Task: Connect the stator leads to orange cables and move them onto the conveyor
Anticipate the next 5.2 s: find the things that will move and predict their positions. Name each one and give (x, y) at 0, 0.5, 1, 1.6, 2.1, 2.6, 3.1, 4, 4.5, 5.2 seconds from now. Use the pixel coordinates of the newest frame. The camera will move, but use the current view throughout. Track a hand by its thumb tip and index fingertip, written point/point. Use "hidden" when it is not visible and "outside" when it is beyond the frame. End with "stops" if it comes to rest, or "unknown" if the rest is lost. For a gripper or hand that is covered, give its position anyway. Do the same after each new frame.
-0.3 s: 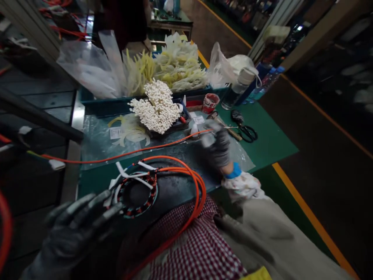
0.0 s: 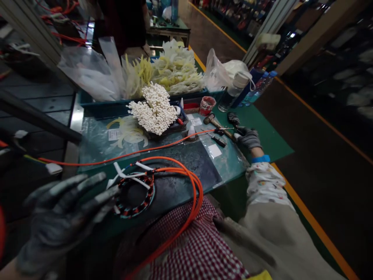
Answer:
stator with white-sleeved leads and orange cables: (134, 194) (134, 194) (134, 194) (134, 194) (134, 194) (144, 188) (133, 192) (145, 203) (142, 205) (163, 185)
green sensor board with thin orange cable: (226, 136) (220, 148) (196, 149) (155, 185) (168, 166) (159, 174) (136, 204) (157, 219) (163, 210) (171, 201)
left hand: (105, 203)/(116, 187) (187, 160)/(194, 145) (184, 161)/(186, 160) (124, 141)/(119, 141) (110, 175)/(115, 156) (146, 211)/(156, 194) (133, 210)/(123, 179) (156, 225)/(143, 199) (157, 222)/(142, 200) (167, 198)/(160, 177)

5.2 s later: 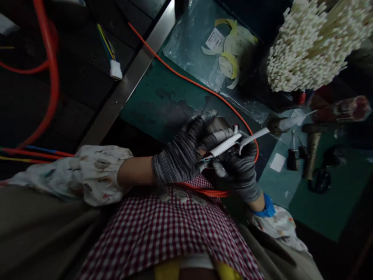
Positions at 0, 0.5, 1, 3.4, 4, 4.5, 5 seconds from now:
stator with white-sleeved leads and orange cables: (221, 142) (218, 128) (218, 124) (209, 120) (216, 113) (215, 114) (213, 117)
green sensor board with thin orange cable: (209, 159) (202, 147) (205, 143) (203, 138) hidden hidden (207, 139)
white cable tie: hidden hidden hidden (212, 159) (220, 128) (211, 139) (211, 141)
left hand: (214, 156)/(230, 134) (204, 142)/(229, 106) (202, 144)/(204, 138) (199, 143)/(197, 140) (202, 142)/(205, 140) (204, 144)/(203, 140) (202, 141)/(205, 138)
right hand: (212, 161)/(214, 149) (211, 141)/(214, 139) unknown

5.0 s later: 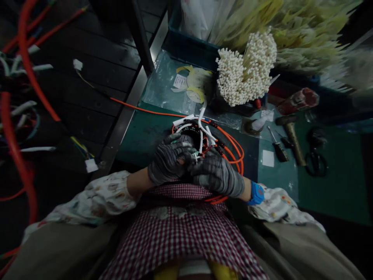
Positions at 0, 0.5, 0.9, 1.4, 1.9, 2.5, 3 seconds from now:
green sensor board with thin orange cable: (195, 156) (186, 156) (189, 155) (193, 154) (196, 148) (200, 148) (200, 148)
left hand: (191, 159)/(194, 155) (171, 152)/(189, 157) (163, 151)/(178, 155) (179, 154)/(181, 156) (179, 157)/(184, 156) (183, 161)/(185, 159) (183, 162)/(185, 156)
right hand: (189, 170)/(188, 173) (192, 137)/(190, 123) (186, 133)/(178, 122) (254, 102)/(259, 98) (279, 97)/(284, 97) (232, 169)/(230, 174) (204, 187)/(198, 180)

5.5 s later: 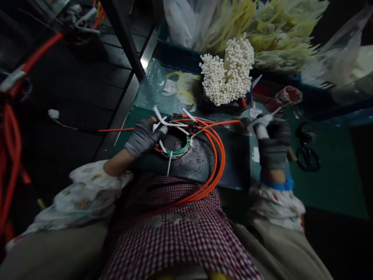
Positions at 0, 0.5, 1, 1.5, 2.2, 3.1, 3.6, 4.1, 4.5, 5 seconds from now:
stator with white-sleeved leads and orange cables: (174, 140) (172, 154) (172, 162) (185, 158) (201, 146) (196, 146) (198, 145) stops
green sensor board with thin orange cable: (183, 150) (180, 163) (178, 173) (187, 168) (199, 157) (198, 159) (197, 157) (201, 155) (197, 157) (198, 158)
small white glue bottle: hidden (185, 177) (182, 185) (203, 177) (218, 160) (251, 116) (246, 120) stops
small black cutters: (307, 133) (307, 133) (307, 133) (307, 133) (307, 133) (307, 133) (310, 131) (252, 144) (208, 154) (284, 129)
white cable tie: (197, 134) (198, 165) hidden hidden hidden (217, 163) (218, 160) (220, 157) (220, 160) (218, 163)
white cable tie: (170, 163) (172, 185) (174, 195) (181, 189) (197, 180) (193, 179) (196, 175) (205, 171) (209, 173) (200, 177)
left hand: (168, 125)/(166, 124) (159, 149)/(161, 131) (160, 179)/(163, 158) (178, 163)/(187, 145) (204, 134)/(204, 130) (206, 137)/(202, 134) (217, 136)/(199, 130) (228, 127)/(208, 126) (229, 127)/(210, 125) (218, 138)/(207, 128)

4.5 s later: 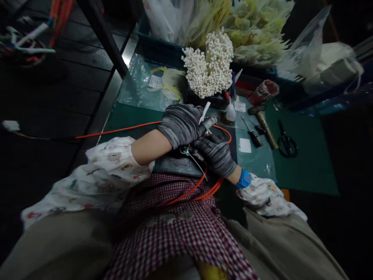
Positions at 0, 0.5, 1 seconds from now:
small black cutters: (197, 148) (262, 117) (277, 115)
white cable tie: (198, 166) (190, 170) (192, 168)
left hand: (214, 119)/(196, 119) (205, 131)/(194, 123) (173, 138)/(182, 123)
right hand: (190, 150)/(188, 144) (265, 129)/(250, 126) (221, 153)/(216, 156)

